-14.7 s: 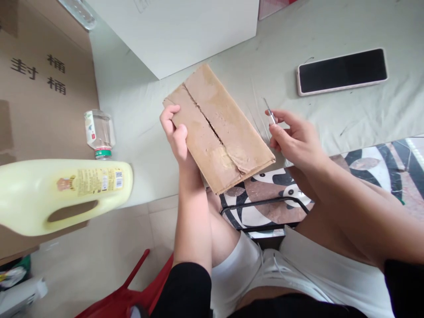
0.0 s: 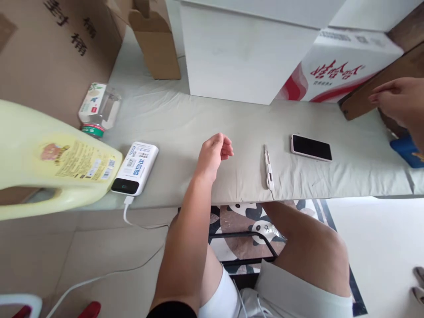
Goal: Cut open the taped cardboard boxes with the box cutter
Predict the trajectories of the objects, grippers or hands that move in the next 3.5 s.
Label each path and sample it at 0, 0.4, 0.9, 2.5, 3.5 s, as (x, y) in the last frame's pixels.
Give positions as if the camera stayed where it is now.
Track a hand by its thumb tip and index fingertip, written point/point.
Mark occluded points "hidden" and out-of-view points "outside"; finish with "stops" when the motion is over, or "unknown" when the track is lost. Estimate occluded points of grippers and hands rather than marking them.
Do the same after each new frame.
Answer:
brown cardboard box with tabbed flaps: (154, 42) (154, 42) (158, 58) (252, 156) (254, 167)
left hand: (225, 128)/(229, 145) (194, 136)/(202, 148) (175, 133)/(183, 144) unknown
right hand: (375, 100)/(368, 95) (243, 72)/(231, 69) (155, 57)/(152, 51) (307, 195)/(316, 170) (341, 182)/(341, 160)

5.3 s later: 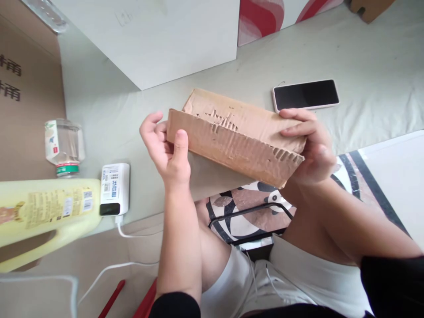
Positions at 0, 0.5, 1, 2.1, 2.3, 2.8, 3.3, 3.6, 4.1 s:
brown cardboard box with tabbed flaps: (237, 137) (238, 143) (185, 112) (232, 98) (233, 99) (187, 131) (210, 150) (209, 146) (204, 124)
left hand: (182, 136)/(160, 117) (186, 131)/(192, 118) (131, 136)/(147, 122) (193, 135)/(195, 142) (178, 134)/(165, 118) (140, 146)/(126, 111) (180, 139)/(172, 121) (175, 137)/(175, 125) (199, 159)/(213, 135)
right hand: (311, 152)/(281, 138) (314, 162)/(278, 151) (265, 146)/(251, 133) (254, 174)/(240, 163) (250, 174)/(236, 165) (248, 202)/(240, 194) (248, 197)/(241, 173) (248, 188)/(242, 159) (244, 158)/(241, 132)

